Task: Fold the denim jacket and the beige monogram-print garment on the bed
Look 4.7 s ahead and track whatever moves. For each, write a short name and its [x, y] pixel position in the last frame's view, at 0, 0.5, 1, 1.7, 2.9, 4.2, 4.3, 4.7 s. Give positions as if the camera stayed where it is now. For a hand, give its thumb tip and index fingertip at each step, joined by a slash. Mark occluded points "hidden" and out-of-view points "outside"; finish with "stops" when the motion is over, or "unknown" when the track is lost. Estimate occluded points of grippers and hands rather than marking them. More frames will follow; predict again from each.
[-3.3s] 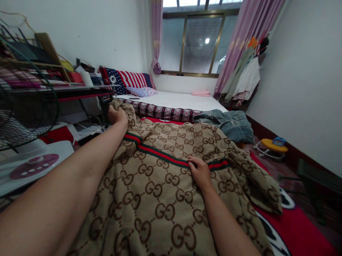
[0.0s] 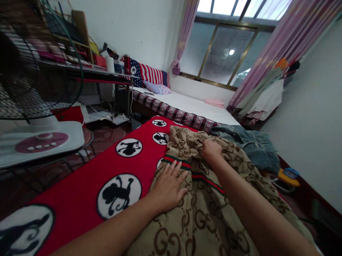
beige monogram-print jacket: [202, 188] [199, 186] [198, 185] [203, 207] [212, 208] [213, 215] [213, 213] [205, 210]
right hand: [202, 149]/[203, 148] [194, 140]/[195, 140] [184, 132]/[185, 129] [184, 165]/[181, 157] [215, 234]/[203, 238] outside/[322, 164] [327, 228]/[303, 215] outside/[252, 244]

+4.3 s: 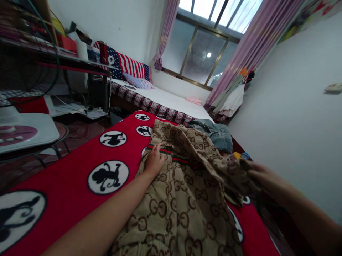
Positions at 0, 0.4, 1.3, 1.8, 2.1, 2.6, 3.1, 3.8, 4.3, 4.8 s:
beige monogram-print jacket: [186, 181] [181, 182] [183, 171] [181, 172] [183, 173] [179, 175] [180, 171] [180, 171] [177, 174] [176, 177]
left hand: [162, 155]/[163, 144] [163, 156]/[166, 148] [151, 140]/[150, 137] [166, 134]/[163, 129] [161, 132]/[164, 127] [161, 123]/[163, 121] [173, 160]/[176, 146] [170, 163]/[170, 152] [171, 163]/[170, 153] [178, 172]/[191, 168]
right hand: [243, 173]/[234, 170] [229, 205]/[209, 195] [149, 193]/[150, 172] [143, 194]/[143, 173] [152, 182]/[153, 168] [155, 175]/[155, 162] [133, 215]/[129, 188] [163, 179]/[158, 178] [241, 187]/[239, 184] unknown

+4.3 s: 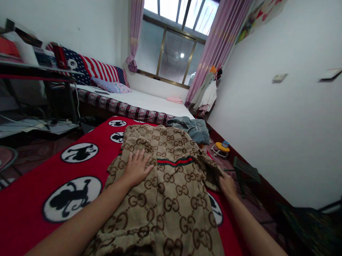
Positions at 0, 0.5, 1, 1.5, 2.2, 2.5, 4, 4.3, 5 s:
beige monogram-print jacket: [163, 174] [161, 178] [159, 184] [157, 185] [140, 178] [141, 175] [143, 167] [141, 168] [135, 173]
left hand: [151, 165]/[150, 155] [156, 173]/[168, 166] [149, 164]/[152, 149] [141, 157]/[144, 151] [106, 146]/[109, 140] [105, 144]/[112, 135] [158, 133]/[159, 133] [157, 138]/[159, 137] [150, 140]/[151, 139]

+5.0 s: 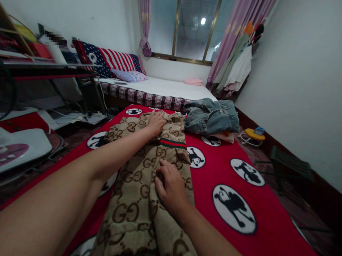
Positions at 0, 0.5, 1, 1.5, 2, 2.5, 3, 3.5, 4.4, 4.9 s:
beige monogram-print jacket: [152, 160] [150, 171] [147, 175] [148, 177] [150, 173] [150, 166] [148, 167] [149, 165] [157, 162] [155, 166]
left hand: [164, 128]/[165, 127] [155, 156]/[157, 153] [137, 154]/[135, 155] [151, 231]/[151, 223] outside [152, 225]/[145, 232] [116, 136]/[121, 137] [133, 102]/[129, 102] [165, 201]/[177, 202] [157, 138]/[161, 135]
right hand: [158, 180]/[156, 174] [167, 174]/[161, 172] [161, 177]/[157, 178] [172, 171]/[164, 160] [165, 150]/[167, 147] [166, 146]/[167, 145] [158, 152]/[161, 142] [166, 146]/[167, 139] [176, 164]/[176, 152] [164, 154]/[166, 146]

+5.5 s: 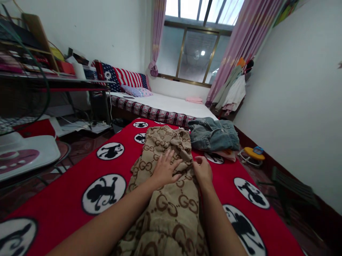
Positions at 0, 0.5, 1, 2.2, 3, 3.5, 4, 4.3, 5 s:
beige monogram-print jacket: [167, 178] [167, 175] [168, 173] [163, 184] [167, 196] [170, 144] [167, 151] [167, 151] [166, 157]
left hand: [179, 177]/[181, 161] [181, 168]/[176, 152] [170, 160]/[167, 155] [143, 166]/[154, 159] [140, 220]/[143, 220] [164, 121]/[160, 112] [169, 151]/[168, 144] [167, 153]/[166, 146] [149, 155]/[143, 147]
right hand: [193, 162]/[193, 160] [177, 137]/[177, 133] [183, 143]/[182, 141] [212, 226]/[191, 211] unknown

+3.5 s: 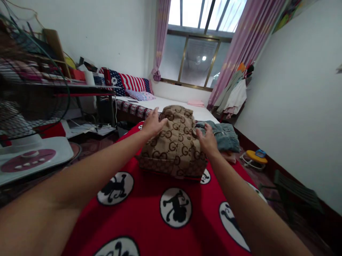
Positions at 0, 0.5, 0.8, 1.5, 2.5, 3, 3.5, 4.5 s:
beige monogram-print jacket: [174, 144] [171, 151] [171, 151] [170, 156] [170, 160] [170, 155] [166, 153] [169, 159]
left hand: [169, 124]/[164, 115] [173, 151]/[171, 145] [171, 153]/[169, 147] [154, 155]/[149, 147] [136, 146]/[139, 144] unknown
right hand: [194, 133]/[199, 128] [183, 155]/[183, 151] [185, 163]/[187, 155] [196, 166]/[197, 161] [205, 169]/[202, 166] [177, 169]/[175, 162] [178, 169]/[176, 162] [175, 149]/[176, 147]

